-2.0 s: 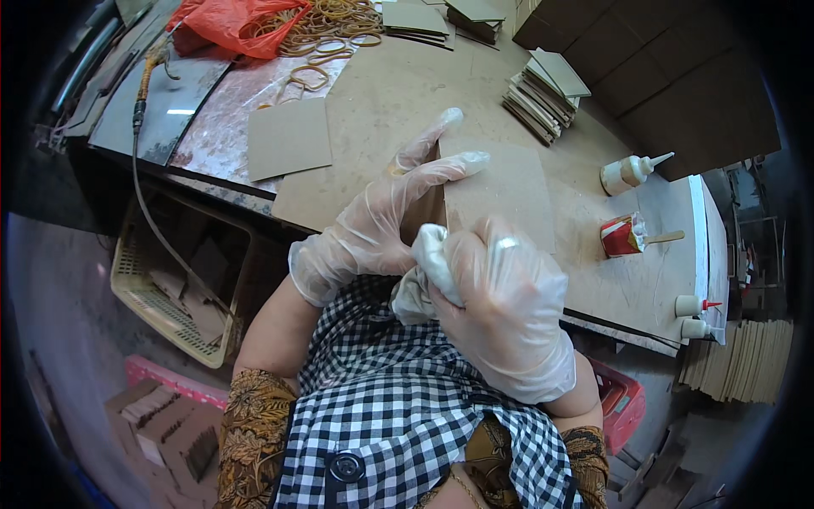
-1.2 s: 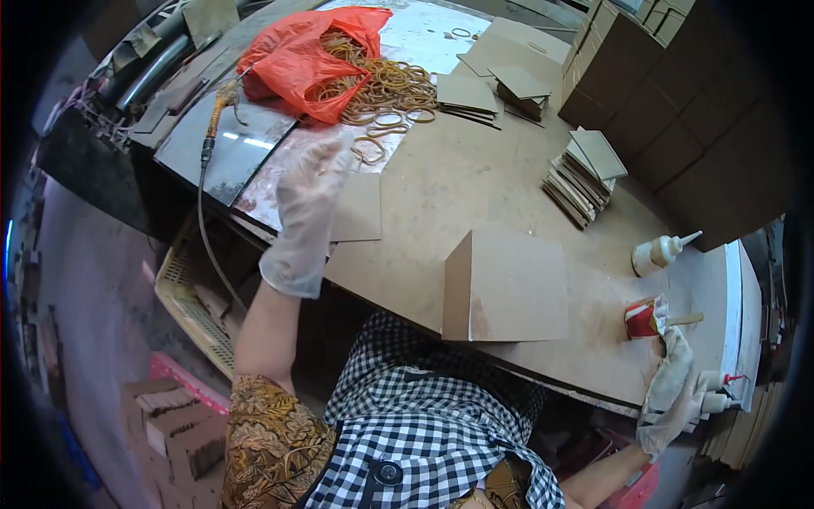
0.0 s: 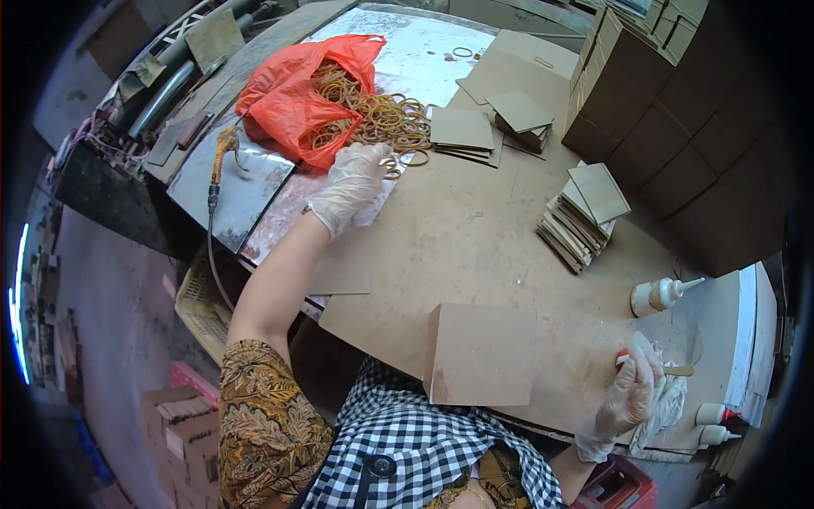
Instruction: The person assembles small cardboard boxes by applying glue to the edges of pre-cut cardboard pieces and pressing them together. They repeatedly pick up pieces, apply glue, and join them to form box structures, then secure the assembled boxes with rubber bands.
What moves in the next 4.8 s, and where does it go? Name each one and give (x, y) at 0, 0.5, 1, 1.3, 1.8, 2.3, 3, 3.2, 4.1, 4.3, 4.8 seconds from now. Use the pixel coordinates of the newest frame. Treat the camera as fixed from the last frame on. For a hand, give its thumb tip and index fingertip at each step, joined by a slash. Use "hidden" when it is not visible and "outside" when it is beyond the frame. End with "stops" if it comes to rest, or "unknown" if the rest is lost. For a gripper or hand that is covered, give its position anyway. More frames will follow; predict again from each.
open cardboard box: (478, 355) (478, 355) (478, 355) (478, 355) (478, 355) (478, 355) (478, 355) (478, 355) (466, 365) (465, 372) (488, 338)
tan rubber bands: (387, 163) (382, 137) (426, 154) (423, 149) (460, 210) (500, 183) (476, 299) (476, 310) (472, 329) (471, 342) (489, 334)
left hand: (382, 162)/(384, 152) (386, 141)/(381, 138) (422, 161)/(424, 150) (416, 152)/(420, 142) (469, 194)/(479, 168) (489, 197)/(507, 152) (397, 301)/(414, 259) (404, 306)/(423, 272) (439, 316)/(438, 301) (434, 316)/(438, 303) (449, 297)/(471, 286)
right hand: (631, 362)/(637, 346) (602, 352)/(608, 339) (596, 361)/(600, 348) (593, 356)/(597, 343) (531, 256)/(546, 206) (512, 192)/(525, 196) (558, 295)/(564, 271) (558, 306)/(566, 282) (516, 321)/(494, 317) (523, 327)/(500, 319) (529, 339)/(545, 291)

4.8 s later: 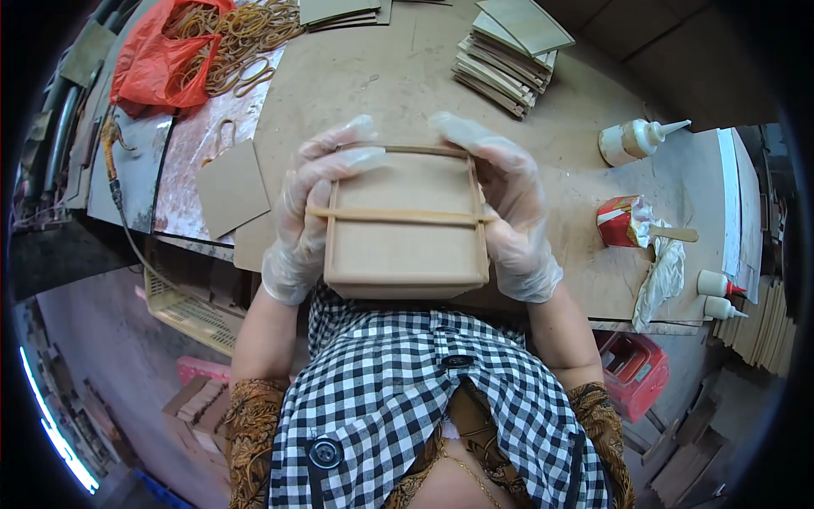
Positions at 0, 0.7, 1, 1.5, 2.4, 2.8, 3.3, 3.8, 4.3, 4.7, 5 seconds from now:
open cardboard box: (404, 224) (406, 228) (404, 233) (416, 241) (400, 243) (402, 242) (415, 238) (401, 247) (404, 254) (399, 250) (404, 258)
tan rubber bands: (404, 218) (404, 170) (402, 165) (407, 172) hidden hidden hidden hidden hidden hidden hidden
left hand: (332, 185)/(362, 162) (329, 169)/(312, 129) (334, 170)/(330, 128) (339, 198)/(341, 169) (350, 218)/(365, 183) (338, 212)/(347, 185) (313, 236)/(309, 198) (473, 153)/(489, 123) (468, 154)/(510, 106) (479, 153)/(500, 123) (475, 166)/(529, 110)
right hand: (467, 212)/(469, 143) (480, 172)/(482, 113) (479, 161)/(474, 117) (497, 169)/(491, 136) (432, 199)/(423, 134) (442, 196)/(426, 135) (549, 130)/(492, 117) (497, 178)/(453, 184) (489, 185)/(451, 198) (501, 171)/(462, 169) (496, 178)/(468, 179)

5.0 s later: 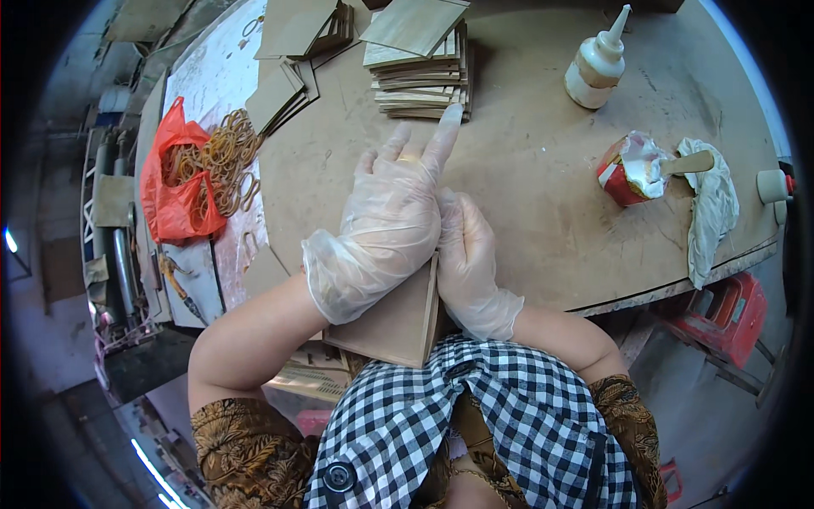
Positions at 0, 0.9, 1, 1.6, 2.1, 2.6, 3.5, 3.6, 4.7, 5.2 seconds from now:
open cardboard box: (387, 308) (376, 303) (380, 301) (355, 278) (389, 274) (402, 237) (374, 255) (363, 256) stops
left hand: (428, 197)/(447, 116) (332, 236)/(358, 201) (349, 237)/(377, 208) (347, 278)/(328, 221) (373, 355)/(360, 324) (319, 220)/(353, 179) (359, 241)/(320, 189) (306, 243)/(302, 186) (290, 222)/(325, 174) (323, 237)/(330, 180)
right hand: (445, 203)/(427, 212) (413, 246)/(390, 232) (416, 247)/(392, 237) (379, 264)/(346, 249) (474, 325)/(463, 281) (440, 177)/(412, 150) (383, 233)/(359, 160) (379, 230)/(358, 158) (412, 227)/(375, 165) (432, 223)/(381, 162)

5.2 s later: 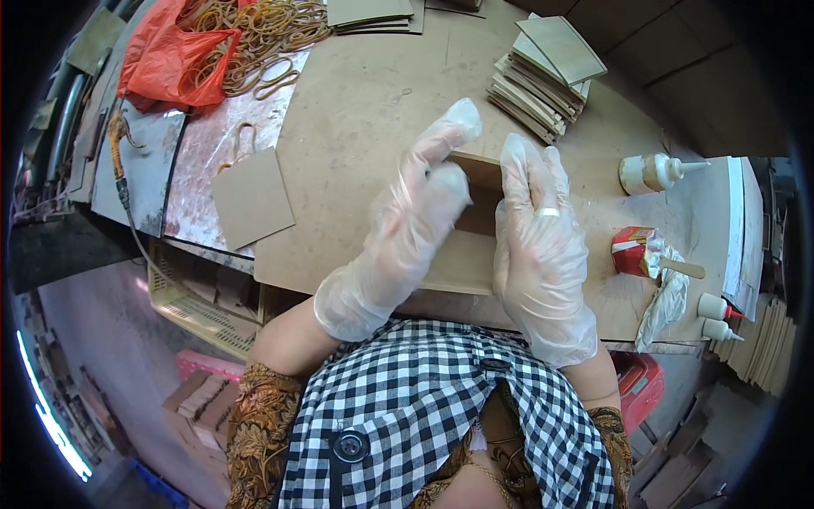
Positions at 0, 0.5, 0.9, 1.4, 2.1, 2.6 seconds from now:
open cardboard box: (464, 229) (478, 228) stops
tan rubber band: hidden hidden hidden hidden (287, 36) (311, 13)
left hand: (454, 184)/(459, 127) (461, 200)/(463, 133) (365, 169)/(378, 103) (317, 93)/(311, 76) (301, 53)/(300, 46) (294, 13)/(293, 18)
right hand: (514, 222)/(520, 147) (509, 216)/(510, 154) (640, 214)/(622, 167) (544, 220)/(537, 200) (533, 221)/(530, 206) (609, 225)/(610, 199)

